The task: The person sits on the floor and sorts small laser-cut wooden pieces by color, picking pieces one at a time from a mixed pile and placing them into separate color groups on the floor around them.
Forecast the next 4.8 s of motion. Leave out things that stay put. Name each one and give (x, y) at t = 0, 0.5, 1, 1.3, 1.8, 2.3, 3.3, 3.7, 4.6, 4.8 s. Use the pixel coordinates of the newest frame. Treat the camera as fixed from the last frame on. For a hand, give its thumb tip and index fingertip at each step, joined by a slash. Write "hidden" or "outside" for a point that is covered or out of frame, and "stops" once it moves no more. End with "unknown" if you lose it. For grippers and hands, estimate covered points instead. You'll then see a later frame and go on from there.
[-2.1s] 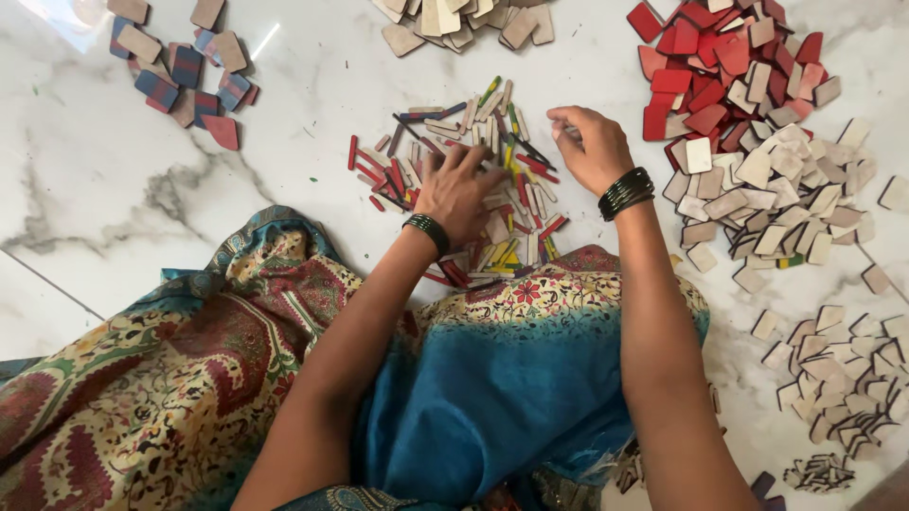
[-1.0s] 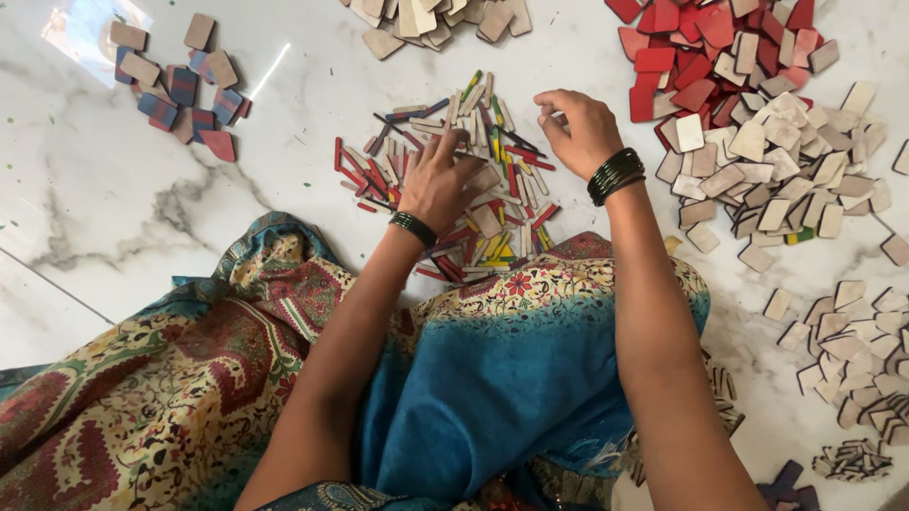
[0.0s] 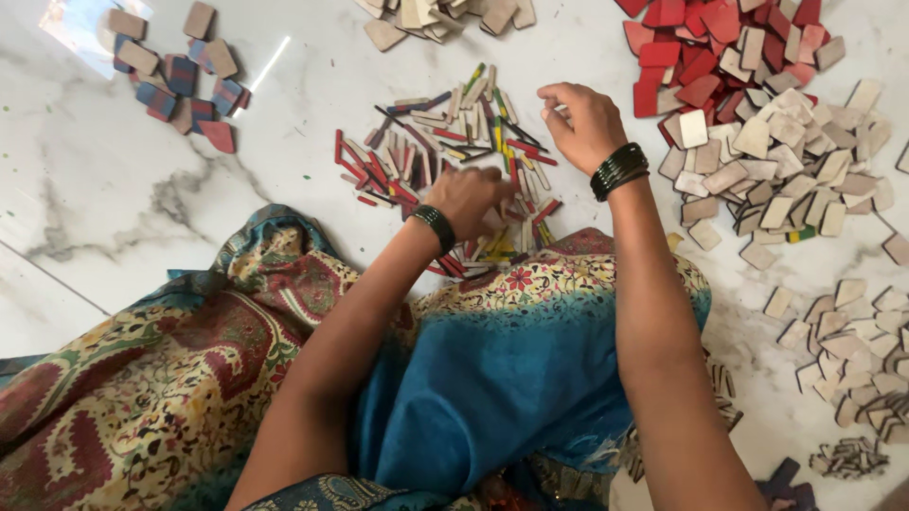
plain beige wooden tile: (493, 217) (418, 83) stops
green and yellow tile: hidden hidden hidden hidden (490, 213) (464, 151) (480, 147) (483, 144) (530, 107) (663, 98)
left hand: (493, 223)/(505, 199) (498, 201)/(500, 196) (471, 142)/(474, 129) (502, 249)/(509, 228) (489, 196)/(489, 181) (472, 178)/(479, 123) (493, 171)/(490, 135) (474, 143)/(483, 118) (457, 259)/(489, 230) (480, 277)/(509, 261)
right hand: (547, 111)/(543, 95) (543, 113)/(540, 96) (541, 116)/(538, 99) (543, 121)/(540, 104) (543, 120)/(540, 103) (527, 137)/(513, 111) (499, 153)/(487, 137) (504, 154)/(493, 145) (538, 102)/(535, 90) (692, 81)/(679, 80)

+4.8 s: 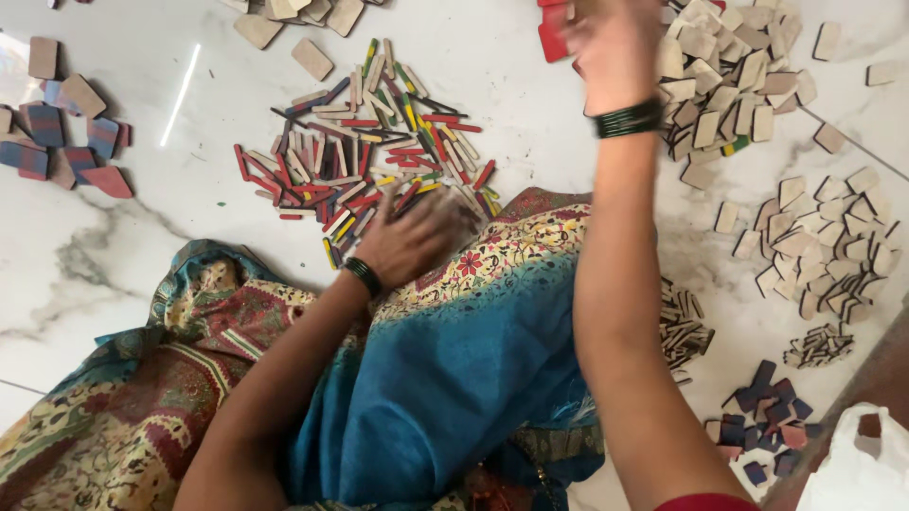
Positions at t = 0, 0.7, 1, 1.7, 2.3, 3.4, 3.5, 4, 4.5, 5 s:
green and yellow tile: (577, 11) hidden hidden (708, 105) stops
pile of mixed colored sticks: (366, 149) (375, 153) (375, 153) (375, 153) (385, 147) (380, 149) (380, 149) (382, 148) (383, 154) (395, 151)
left hand: (442, 247)/(466, 224) (425, 277)/(468, 261) (437, 271)/(486, 257) (493, 245)/(514, 230) (512, 194)/(567, 179) (436, 223)/(431, 168) (434, 227)/(424, 185) (414, 185)/(421, 162) (407, 172)/(390, 154) (305, 143)/(296, 129)
right hand: outside (685, 56)/(736, 32) (674, 53)/(695, 34) (648, 49)/(648, 37) (634, 53)/(629, 45) (570, 61)/(565, 56) (569, 61)/(564, 54) (570, 62)/(565, 55) (570, 65)/(562, 59) (511, 110)/(508, 104)

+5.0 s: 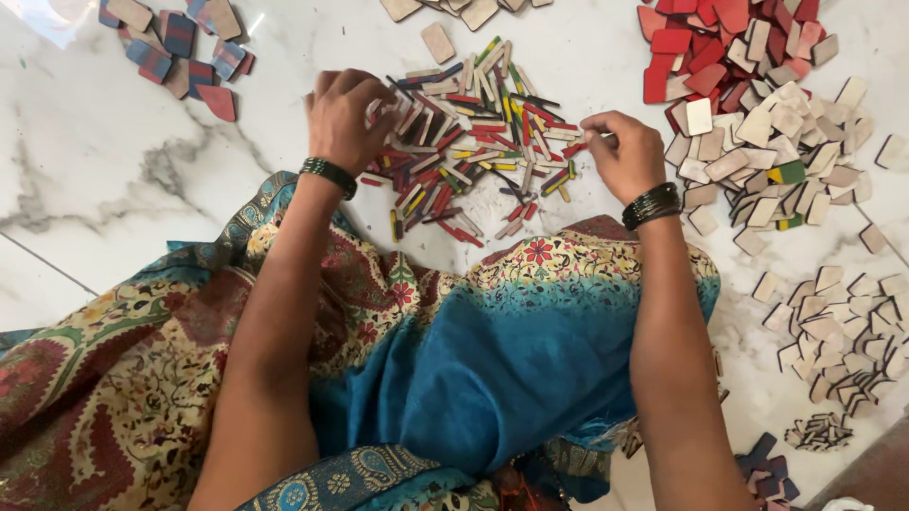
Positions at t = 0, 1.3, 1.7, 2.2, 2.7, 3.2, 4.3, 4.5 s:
few green and yellow sticks: hidden hidden hidden hidden (514, 110) (528, 113) (568, 67) (618, 43)
left hand: (391, 112)/(386, 97) (402, 141)/(391, 102) (412, 148)/(397, 107) (414, 149)/(394, 107) (416, 149)/(394, 107) (417, 148)/(392, 104) (439, 140)/(408, 82) (439, 140)/(408, 82)
right hand: (589, 132)/(587, 126) (473, 185)/(481, 169) (532, 123)/(529, 93) (516, 111)/(521, 103) (504, 115)/(508, 107) (517, 113)/(513, 100) (552, 68)/(558, 51) (612, 38)/(619, 22)

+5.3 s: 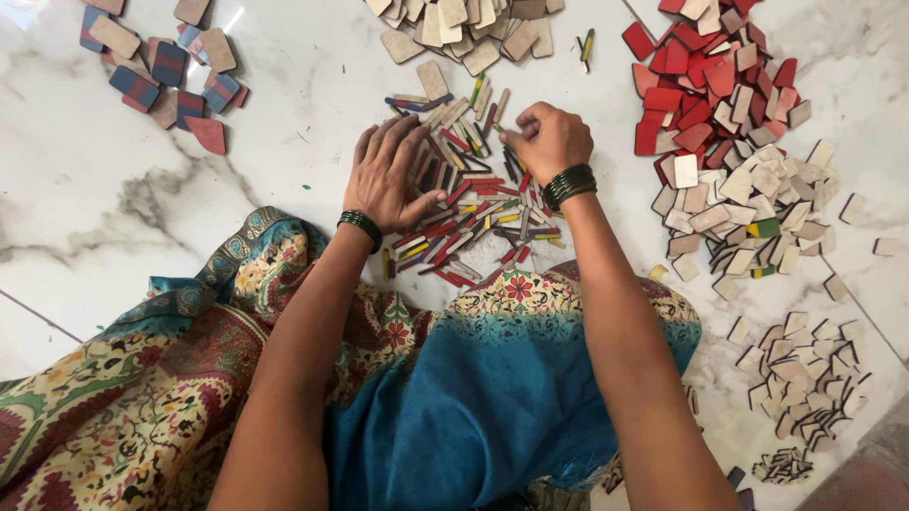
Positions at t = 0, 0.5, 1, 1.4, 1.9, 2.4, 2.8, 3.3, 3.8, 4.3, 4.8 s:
green-edged wooden stick: (504, 133) (516, 124) (524, 125) (560, 51) stops
yellow and green stick: hidden (512, 151) (512, 151) (512, 151) (538, 117) (561, 83) (567, 64) stops
yellow and green stick: hidden hidden hidden hidden (513, 153) (513, 153) (519, 135) (562, 71) stops
small bunch of yellow and beige sticks: hidden hidden hidden hidden hidden hidden hidden hidden (481, 98) (523, 110) (532, 131)
left hand: (448, 194)/(422, 124) (448, 194)/(421, 125) (449, 193)/(422, 124) (449, 193)/(422, 122) (449, 191)/(422, 122) (449, 191)/(422, 122) (447, 191)/(421, 123) (475, 84)/(459, 74) (488, 104)/(478, 93) (519, 125)/(519, 104) (518, 134)/(535, 109)
right hand: (506, 134)/(521, 129) (511, 132)/(524, 122) (524, 136)/(537, 129) (545, 121)/(556, 118) (544, 124)/(550, 122) (570, 103)/(575, 91) (524, 139)/(534, 138) (588, 131)/(594, 128) (583, 107)/(586, 102) (550, 122)/(535, 99) (555, 118)/(542, 106)

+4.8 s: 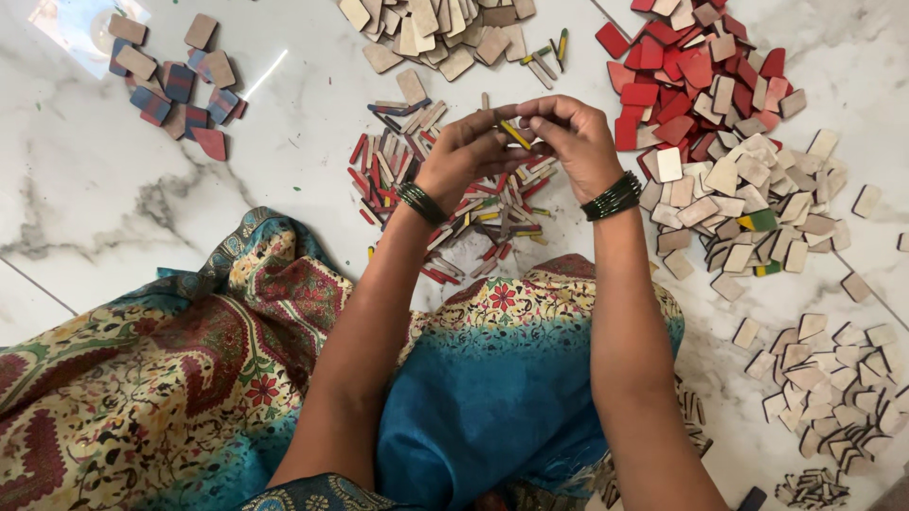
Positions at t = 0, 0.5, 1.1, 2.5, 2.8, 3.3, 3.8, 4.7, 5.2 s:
small bunch of yellow and beige sticks: (514, 135) (541, 101) (552, 73) (552, 73) (552, 73) (552, 73) hidden hidden hidden
yellow and green stick: hidden hidden (507, 125) (537, 92) stops
yellow and green stick: hidden hidden hidden hidden hidden (484, 141) (526, 90) stops
left hand: (500, 138)/(518, 114) (523, 123)/(524, 66) (468, 153)/(459, 140) (455, 161)/(450, 135) (456, 161)/(449, 147) (477, 152)/(463, 128) (451, 141)/(451, 134) (455, 139)/(455, 128) (454, 135)/(454, 122)
right hand: (535, 120)/(522, 110) (586, 74)/(541, 77) (508, 146)/(511, 140) (513, 173)/(516, 168) (507, 156)/(509, 155) (490, 135)/(487, 120) (539, 111)/(552, 66) (501, 140)/(508, 135) (501, 149)/(512, 127)

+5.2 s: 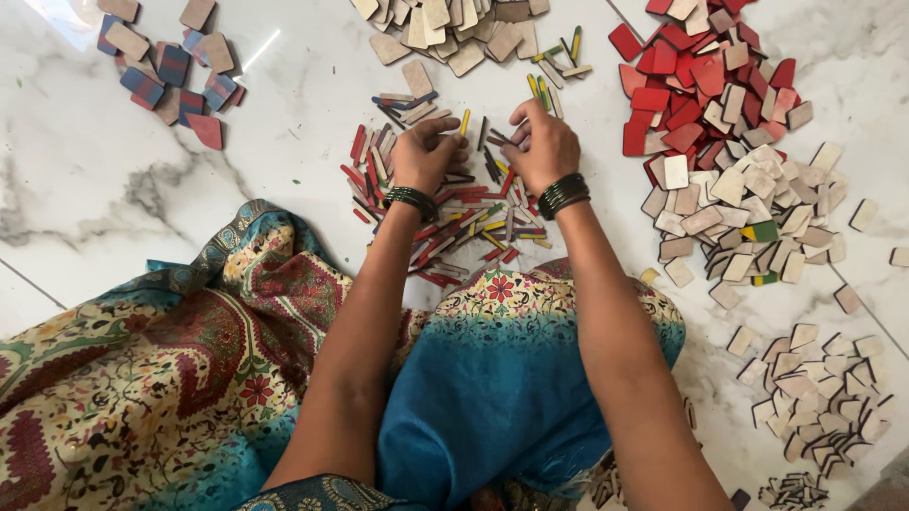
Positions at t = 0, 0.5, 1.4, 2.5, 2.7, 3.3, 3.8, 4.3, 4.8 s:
yellow-edged wooden stick: (464, 122) (537, 82) hidden hidden hidden hidden hidden hidden hidden
thin wooden stick: hidden hidden hidden hidden hidden hidden (492, 198) (488, 208) (554, 114)
left hand: (459, 132)/(459, 119) (450, 135)/(455, 113) (415, 164)/(383, 115) (429, 168)/(395, 118) (432, 169)/(395, 118) (469, 220)/(463, 206) (474, 211)/(465, 202) (467, 188)/(458, 186) (446, 175)/(443, 167)
right hand: (506, 149)/(518, 127) (530, 142)/(534, 137) (481, 174)/(483, 172) (567, 183)/(580, 182) (544, 180)/(553, 175) (511, 199)/(518, 196) (504, 204)/(509, 198) (502, 210)/(506, 207) (566, 130)/(581, 120)

